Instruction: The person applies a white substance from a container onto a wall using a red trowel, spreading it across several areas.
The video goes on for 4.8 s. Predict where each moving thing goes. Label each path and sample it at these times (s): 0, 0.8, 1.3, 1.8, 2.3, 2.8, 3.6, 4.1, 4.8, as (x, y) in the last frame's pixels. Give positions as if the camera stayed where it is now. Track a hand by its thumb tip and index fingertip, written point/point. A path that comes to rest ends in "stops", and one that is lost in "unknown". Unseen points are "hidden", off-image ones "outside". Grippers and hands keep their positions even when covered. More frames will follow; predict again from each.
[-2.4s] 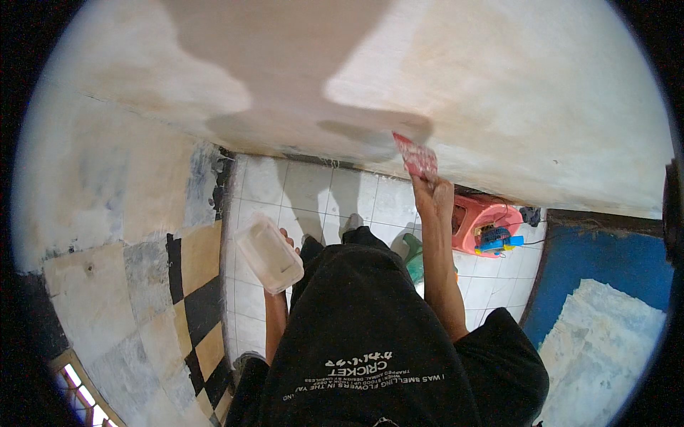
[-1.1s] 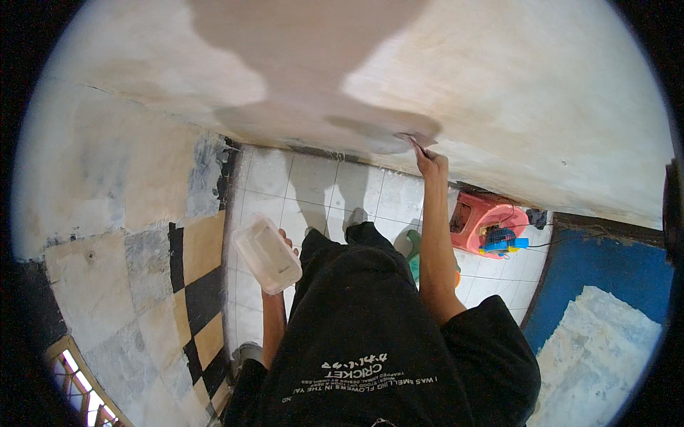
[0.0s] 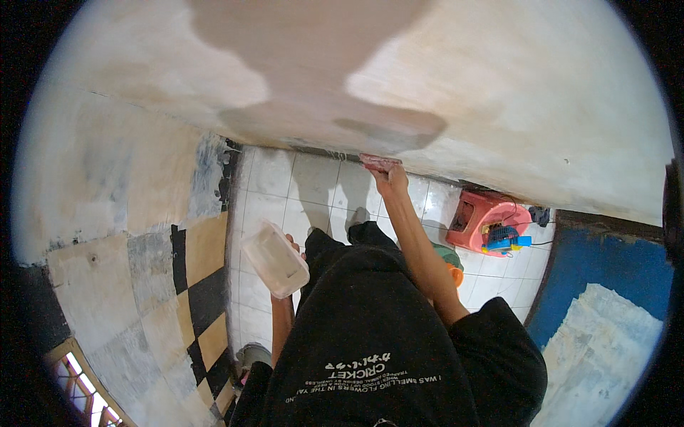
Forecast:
red plastic trowel: (381, 163) (392, 135) (399, 140) (415, 132) (393, 153) (427, 152) (411, 138) (399, 134) (429, 156)
right hand: (386, 159)/(379, 151) (402, 131)/(397, 125) (408, 136)/(398, 133) (419, 128)/(412, 119) (405, 139)/(399, 134) (429, 163)/(426, 151) (413, 137)/(410, 129) (406, 131)/(399, 128) (427, 160)/(423, 157)

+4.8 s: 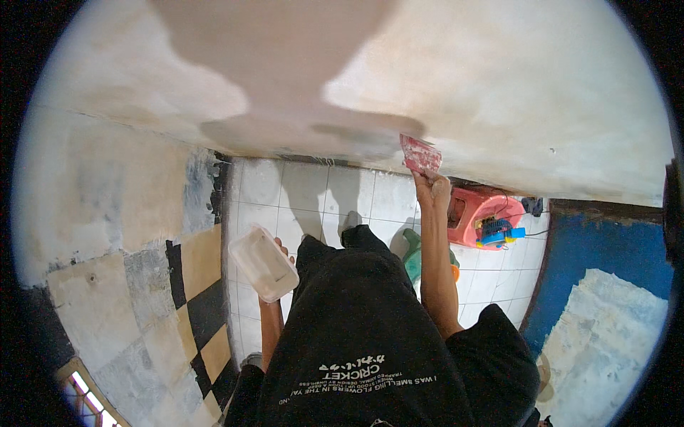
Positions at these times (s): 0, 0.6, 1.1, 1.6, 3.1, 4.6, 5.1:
red plastic trowel: (420, 156) (421, 192) (416, 245) (376, 309) (281, 313) (313, 306) (296, 307)
rectangular plastic container of white putty: (264, 264) (282, 243) (305, 242) (320, 269) (300, 273) (311, 271) (288, 262)
left hand: (247, 260)/(264, 237) (267, 235)/(290, 220) (288, 230)/(323, 221) (291, 254)/(317, 250) (273, 265)/(298, 256) (282, 256)/(323, 252) (267, 253)/(291, 243)
right hand: (418, 160)/(414, 157) (423, 207)/(421, 200) (423, 272)/(427, 263) (397, 331)/(397, 319) (294, 318)/(298, 307) (334, 303)/(326, 295) (314, 319)/(311, 303)

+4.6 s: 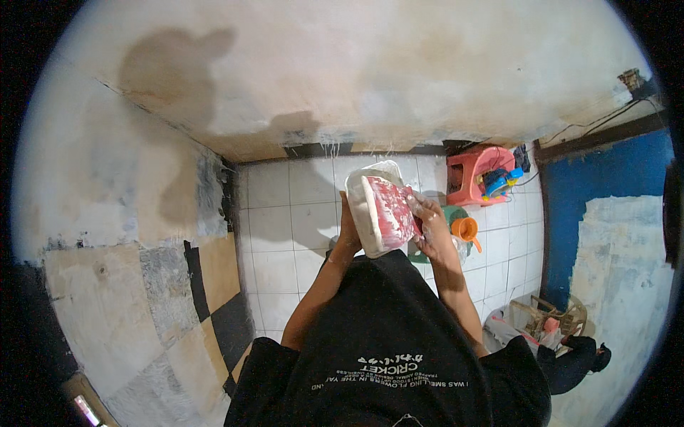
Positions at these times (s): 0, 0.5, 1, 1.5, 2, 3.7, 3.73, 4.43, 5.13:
red plastic trowel: (391, 212) (383, 204) (372, 204) (364, 179) (342, 153) (348, 115) (352, 114) (415, 117) (445, 123)
rectangular plastic container of white putty: (368, 203) (339, 207) (318, 198) (254, 234) (262, 283) (263, 282) (263, 279) (263, 273) (264, 269)
left hand: (339, 191)/(374, 184) (317, 202)/(338, 190) (306, 191)/(332, 178) (241, 229)/(265, 211) (242, 280)/(266, 251) (244, 283)/(268, 256) (244, 281)/(268, 255) (244, 271)/(264, 246) (244, 268)/(264, 240)
right hand: (412, 198)/(400, 196) (406, 206)/(396, 195) (397, 221)/(385, 209) (378, 195)/(372, 185) (345, 157)/(340, 152) (355, 116)/(347, 107) (361, 116)/(352, 107) (417, 129)/(410, 120) (456, 139)/(445, 130)

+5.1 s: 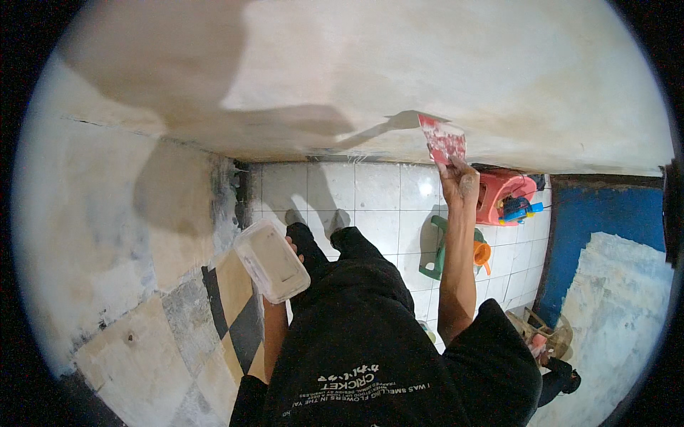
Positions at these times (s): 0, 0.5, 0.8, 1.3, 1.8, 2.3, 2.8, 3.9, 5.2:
red plastic trowel: (444, 140) (416, 131) (407, 152) (401, 145) (377, 129) (398, 131) (397, 127) (416, 142) (409, 138)
left hand: (254, 260)/(274, 237) (256, 257)/(278, 237) (259, 253)/(282, 234) (257, 256)/(280, 237) (258, 253)/(280, 234) (260, 248)/(282, 231) (261, 247)/(286, 231) (260, 249)/(283, 232) (254, 258)/(278, 242)
right hand: (453, 155)/(444, 147) (426, 129)/(419, 123) (415, 154)/(413, 143) (407, 156)/(403, 144) (387, 133)/(379, 127) (404, 130)/(396, 129) (399, 135)/(394, 129) (416, 137)/(412, 135) (420, 139)/(412, 134)

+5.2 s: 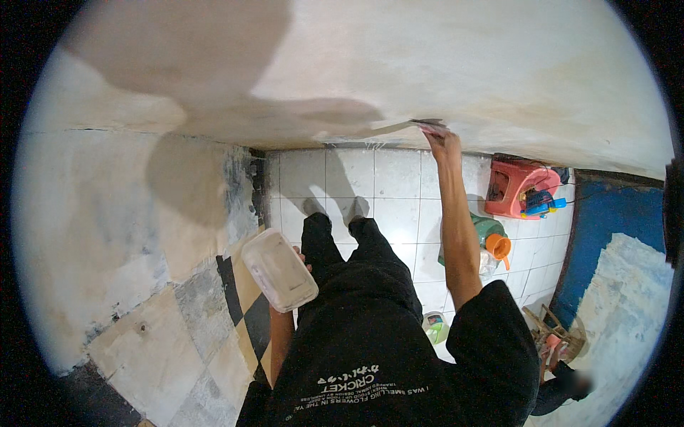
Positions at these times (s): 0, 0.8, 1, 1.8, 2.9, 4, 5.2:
red plastic trowel: (432, 128) (416, 148) (422, 124) (409, 134) (376, 120) (414, 123) (402, 121)
rectangular plastic container of white putty: (279, 269) (277, 262) (278, 260) (279, 261) (275, 269) (275, 262) (250, 278)
left hand: (264, 263)/(288, 246) (262, 257)/(284, 237) (262, 257)/(285, 236) (265, 256)/(288, 237) (257, 268)/(277, 248) (260, 256)/(281, 235) (235, 261)/(263, 251)
right hand: (443, 130)/(435, 124) (425, 143)/(419, 138) (426, 124)/(421, 118) (419, 139)/(411, 129) (383, 131)/(378, 123) (423, 127)/(416, 120) (384, 135)/(386, 129)

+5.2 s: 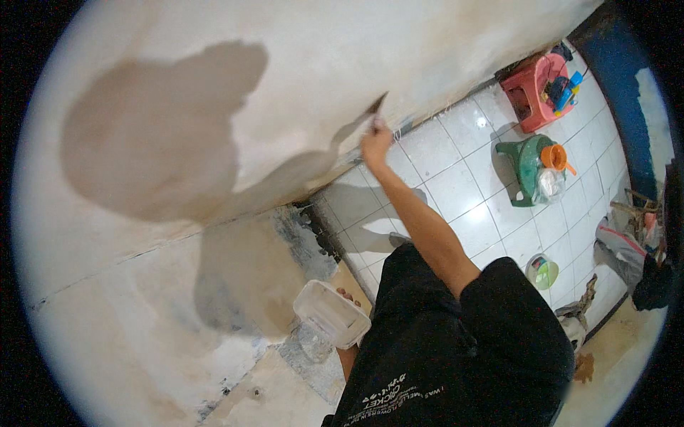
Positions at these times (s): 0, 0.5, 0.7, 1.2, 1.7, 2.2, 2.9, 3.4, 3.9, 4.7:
red plastic trowel: (378, 110) (357, 117) (334, 162) (334, 134) (335, 129) (353, 117) (347, 123) (360, 116) (347, 155) (353, 121)
rectangular plastic container of white putty: (331, 314) (319, 330) (320, 329) (321, 330) (319, 328) (319, 326) (318, 326) (321, 328) (320, 330) (327, 335)
left hand: (312, 307)/(331, 287) (301, 328)/(319, 308) (301, 330)/(319, 310) (304, 328)/(324, 311) (304, 326)/(321, 310) (303, 327)/(319, 308) (302, 324)/(317, 307) (302, 326)/(319, 309) (304, 327)/(320, 310) (310, 327)/(330, 317)
right hand: (372, 132)/(371, 125) (346, 137)/(347, 134) (339, 164)/(339, 164) (329, 147)/(330, 143) (327, 155)/(328, 147) (341, 138)/(342, 137) (332, 142)/(336, 133) (344, 137)/(348, 130) (342, 166)/(343, 158) (340, 142)/(343, 135)

